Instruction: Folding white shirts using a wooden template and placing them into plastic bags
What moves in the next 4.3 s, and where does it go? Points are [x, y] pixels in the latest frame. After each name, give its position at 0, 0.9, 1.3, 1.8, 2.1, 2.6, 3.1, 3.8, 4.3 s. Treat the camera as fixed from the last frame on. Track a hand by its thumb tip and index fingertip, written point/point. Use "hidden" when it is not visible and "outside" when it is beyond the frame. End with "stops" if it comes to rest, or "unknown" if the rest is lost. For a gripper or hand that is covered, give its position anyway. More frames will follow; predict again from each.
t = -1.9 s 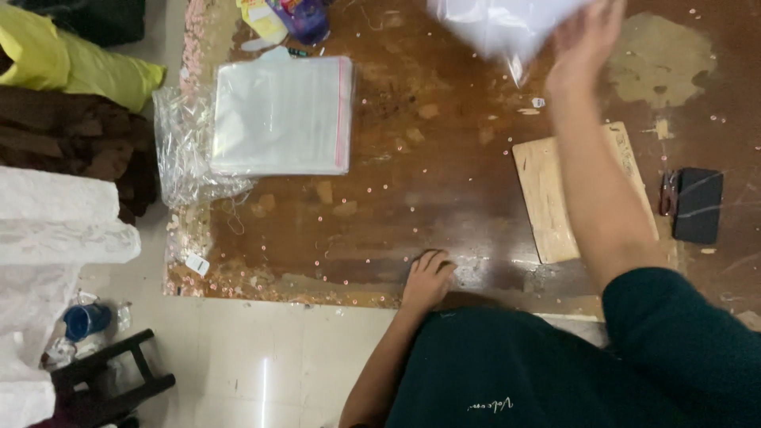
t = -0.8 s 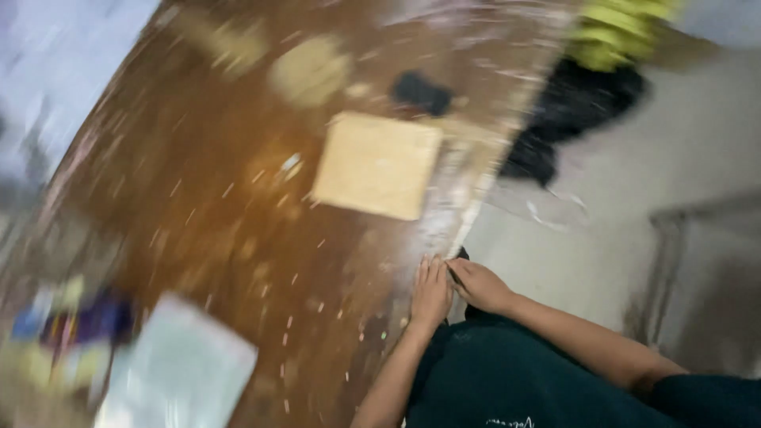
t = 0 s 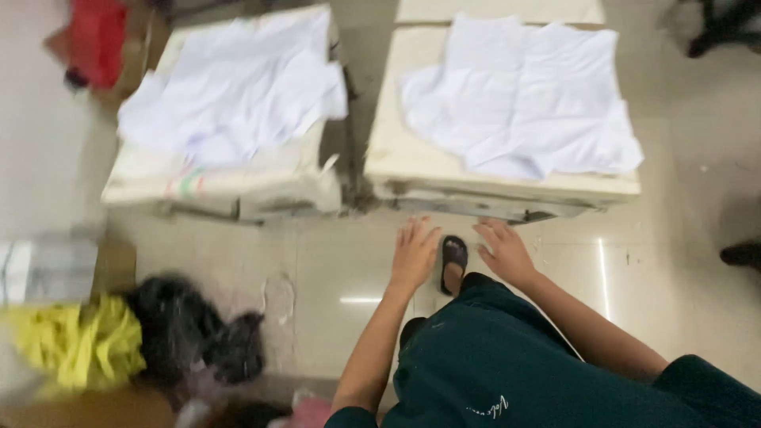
white short-sleeved shirt: [523, 97] [553, 50] [554, 7] [491, 72] [412, 158] [354, 360] outside outside outside
left hand: [434, 244]/[437, 228] [440, 100]/[444, 99] [434, 43]/[439, 44] [396, 156]/[398, 149] [354, 269]/[351, 260] outside outside outside outside
right hand: [479, 245]/[474, 226] [595, 144]/[592, 140] [630, 87]/[629, 76] [564, 147]/[556, 142] [493, 199]/[488, 195] [372, 266]/[366, 266] outside outside outside

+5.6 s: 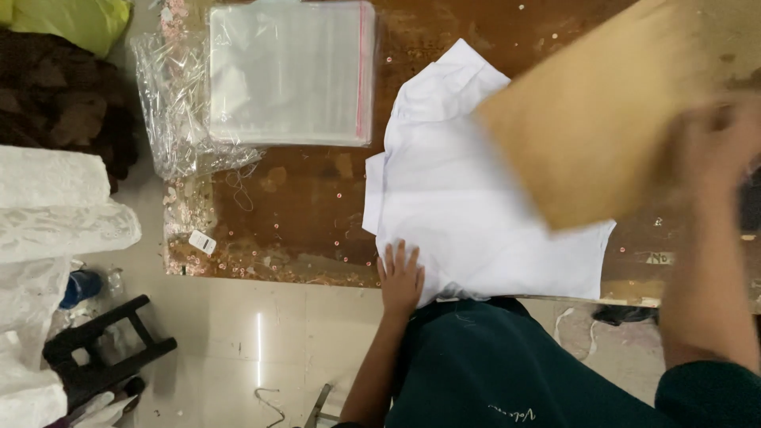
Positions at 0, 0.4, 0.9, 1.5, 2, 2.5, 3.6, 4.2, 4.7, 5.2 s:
white short-sleeved shirt: [476, 202] [509, 139] [511, 195] [511, 195] [511, 195] [508, 195] [516, 181] [507, 180] [503, 194] [496, 203]
wooden folding board: hidden [470, 218] [425, 201] [428, 202] [425, 197] [416, 186] stops
left hand: [423, 266]/[417, 245] [364, 242]/[364, 232] [359, 231]/[355, 227] [367, 240]/[362, 238] [375, 247]/[364, 240] [434, 316]/[422, 299] [459, 258]/[464, 238] [457, 115]/[446, 102] [447, 104]/[438, 102] [422, 212]/[427, 203]

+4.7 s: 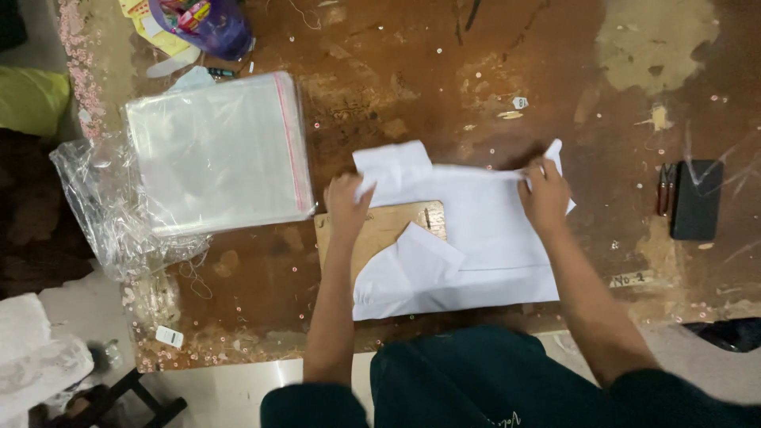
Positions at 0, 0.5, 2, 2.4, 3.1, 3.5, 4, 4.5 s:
white short-sleeved shirt: [464, 238] [461, 244] [451, 239] [415, 251] [409, 245] [416, 241] [425, 241] [426, 234]
wooden folding board: [375, 238] [375, 238] [375, 238] [375, 238] [375, 238] [451, 279] [434, 319] [440, 315]
left hand: [377, 185]/[368, 184] [375, 294]/[378, 285] [559, 319]/[564, 294] [448, 335]/[445, 321] [367, 329]/[357, 333] [365, 366]/[367, 364] [406, 356]/[387, 339] [414, 331]/[403, 323]
right hand: [525, 182]/[527, 177] [542, 251]/[542, 240] [554, 212]/[557, 204] [434, 218]/[431, 216] [376, 240]/[374, 218] [443, 251]/[440, 242] [496, 266]/[493, 254] [488, 261]/[499, 248]

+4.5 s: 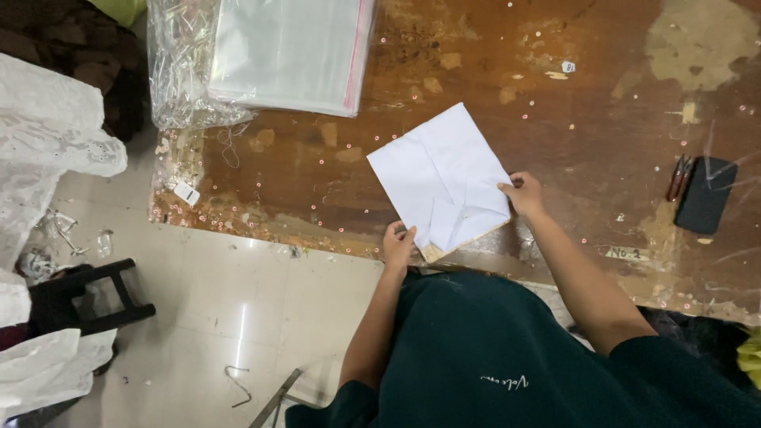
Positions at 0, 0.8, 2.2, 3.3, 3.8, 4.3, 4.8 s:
white short-sleeved shirt: [442, 178] [450, 179] [448, 193] [453, 160] [464, 165] [527, 199] [556, 231]
wooden folding board: [434, 252] [493, 253] [581, 115] stops
clear plastic bag: hidden hidden hidden [289, 22] [297, 19] [415, 152] [423, 156]
left hand: [415, 229]/[404, 225] [441, 157]/[444, 137] [438, 223]/[403, 213] [341, 82]/[333, 75] [327, 66]/[327, 67] [428, 212]/[424, 210] [467, 221]/[474, 202]
right hand: [499, 186]/[511, 180] [506, 269]/[503, 274] [491, 193]/[497, 188] [446, 163]/[454, 171] [457, 168]/[465, 178] [521, 208]/[528, 220] [546, 248]/[556, 249]

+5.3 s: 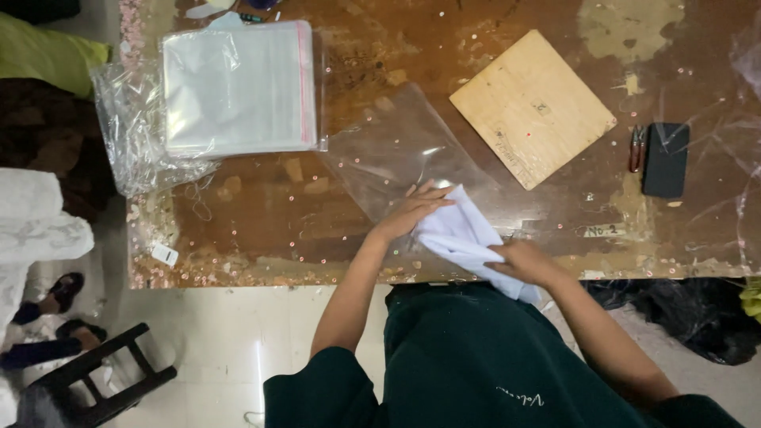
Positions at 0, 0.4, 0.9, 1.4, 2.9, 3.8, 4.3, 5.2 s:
white short-sleeved shirt: [470, 240] [438, 195] [411, 172] [417, 186] [412, 151] [412, 151] [412, 151] [420, 175]
clear plastic bag: [404, 166] [421, 174] [409, 174] [420, 186] [419, 155] [415, 158] [415, 167] [420, 174]
left hand: [438, 203]/[456, 202] [489, 253]/[499, 241] [492, 270]/[500, 246] [404, 233]/[377, 231] [403, 242]/[400, 235] [395, 234]/[402, 237] [373, 237]/[379, 235] [379, 238]/[376, 238]
right hand: [488, 265]/[486, 257] [460, 240]/[461, 229] [442, 209]/[443, 190] [444, 217]/[458, 188] [468, 228]/[473, 212] [445, 246]/[447, 248] [640, 198]/[645, 192] [490, 203]/[495, 203]

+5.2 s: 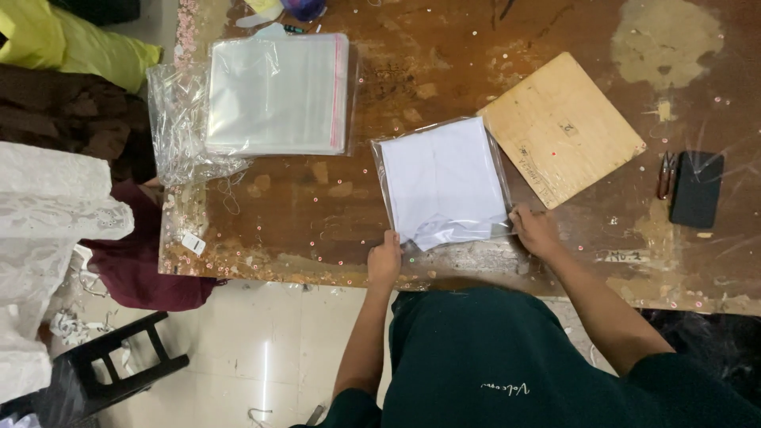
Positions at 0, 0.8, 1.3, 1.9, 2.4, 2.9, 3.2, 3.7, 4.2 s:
white short-sleeved shirt: [442, 182] [434, 192] [446, 232] hidden hidden hidden hidden hidden hidden
clear plastic bag: [442, 182] [434, 191] [447, 232] hidden hidden hidden hidden hidden hidden
left hand: [397, 241]/[394, 241] [428, 264]/[433, 237] [472, 290]/[484, 274] [478, 273]/[486, 264] [486, 282]/[488, 263] [479, 357]/[498, 349] outside outside outside
right hand: [510, 216]/[515, 216] [485, 247]/[484, 219] [455, 194]/[456, 177] [566, 107]/[573, 81] [486, 277]/[485, 258] [483, 351]/[495, 333] outside outside outside

